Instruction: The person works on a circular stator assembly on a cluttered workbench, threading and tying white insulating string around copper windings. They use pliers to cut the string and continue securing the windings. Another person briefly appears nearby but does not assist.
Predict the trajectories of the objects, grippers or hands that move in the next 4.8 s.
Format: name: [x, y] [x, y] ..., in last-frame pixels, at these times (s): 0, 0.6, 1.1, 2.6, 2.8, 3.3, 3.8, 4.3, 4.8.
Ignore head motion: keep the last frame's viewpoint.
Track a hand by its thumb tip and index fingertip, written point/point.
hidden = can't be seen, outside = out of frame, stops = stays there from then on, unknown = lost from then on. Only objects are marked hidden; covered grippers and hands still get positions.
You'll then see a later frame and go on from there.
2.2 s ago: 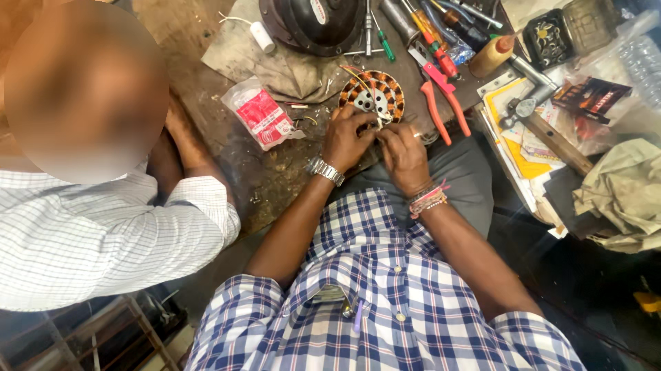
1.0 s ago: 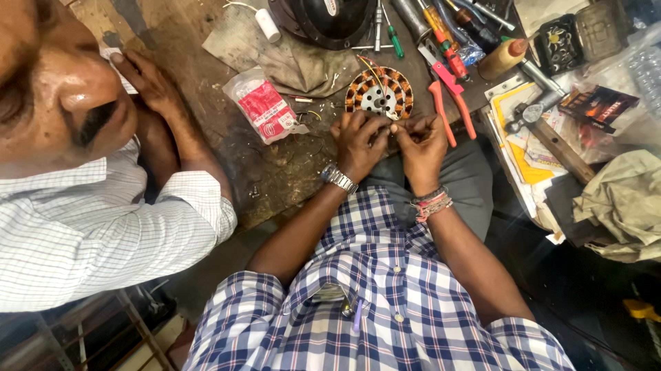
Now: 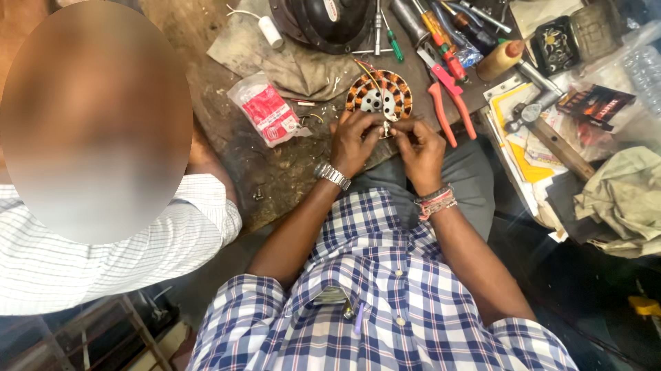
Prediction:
red-handled pliers: [444, 96] [444, 96] [444, 96] [436, 92] [437, 93] [435, 96] [435, 138] [428, 128] [413, 116]
left hand: [382, 131]/[383, 121] [380, 132]/[381, 119] [385, 133]/[382, 124] [365, 137]/[359, 122] [378, 137]/[360, 116] [381, 138]/[362, 116] [380, 138]/[363, 115] [380, 138]/[356, 111] [381, 137]/[355, 108]
right hand: [397, 130]/[396, 126] [396, 131]/[397, 126] [395, 128]/[396, 124] [445, 115]/[453, 100] [437, 117]/[454, 93] [458, 97]/[444, 103] [434, 174]/[427, 149] [457, 159]/[441, 131] [444, 136]/[425, 116]

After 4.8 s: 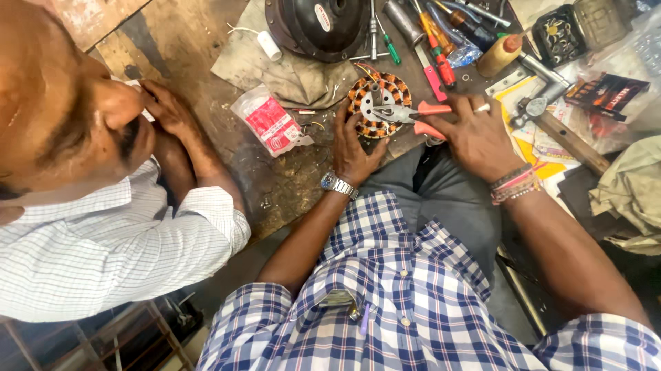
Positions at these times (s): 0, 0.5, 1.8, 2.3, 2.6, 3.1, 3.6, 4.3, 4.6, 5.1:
red-handled pliers: [415, 116] [446, 106] [412, 127] [460, 80] [454, 55] [465, 64] stops
left hand: [386, 139]/[358, 112] [386, 140]/[357, 111] [385, 140]/[356, 110] [387, 141]/[353, 105] [389, 141]/[349, 101] [388, 142]/[349, 100] [386, 141]/[352, 101] [385, 145]/[352, 102] [384, 145]/[354, 101] [379, 134]/[378, 130]
right hand: [448, 134]/[427, 115] [441, 130]/[441, 111] [442, 145]/[431, 134] [454, 114]/[467, 82] [449, 100]/[457, 70] [442, 150]/[431, 140] [405, 88]/[411, 67] [421, 102]/[420, 96] [408, 120]/[410, 116] [390, 148]/[385, 138]

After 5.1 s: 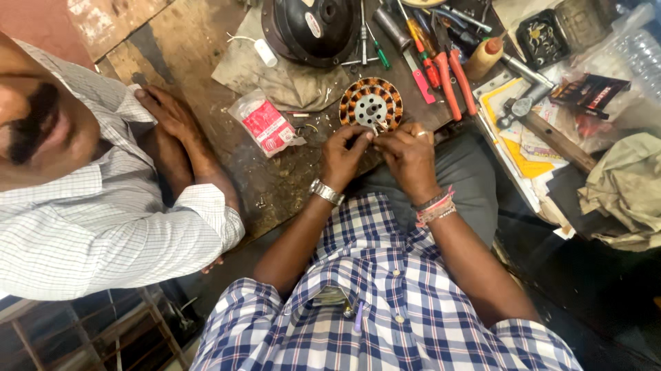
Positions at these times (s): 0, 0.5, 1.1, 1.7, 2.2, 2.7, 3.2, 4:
white insulating string: [376, 130] [376, 130] [375, 130] [374, 129] [386, 122] stops
left hand: [369, 135]/[369, 131] [364, 130]/[364, 131] [363, 130]/[363, 125] [361, 120]/[363, 125] [372, 144]/[361, 80] [385, 141]/[358, 98] [375, 132]/[374, 125] [381, 127]/[375, 125]
right hand: [380, 149]/[375, 139] [377, 144]/[381, 138] [377, 144]/[382, 137] [376, 142]/[373, 134] [386, 136]/[388, 128] [389, 130]/[400, 130] [388, 133]/[392, 128] [386, 137]/[388, 128]

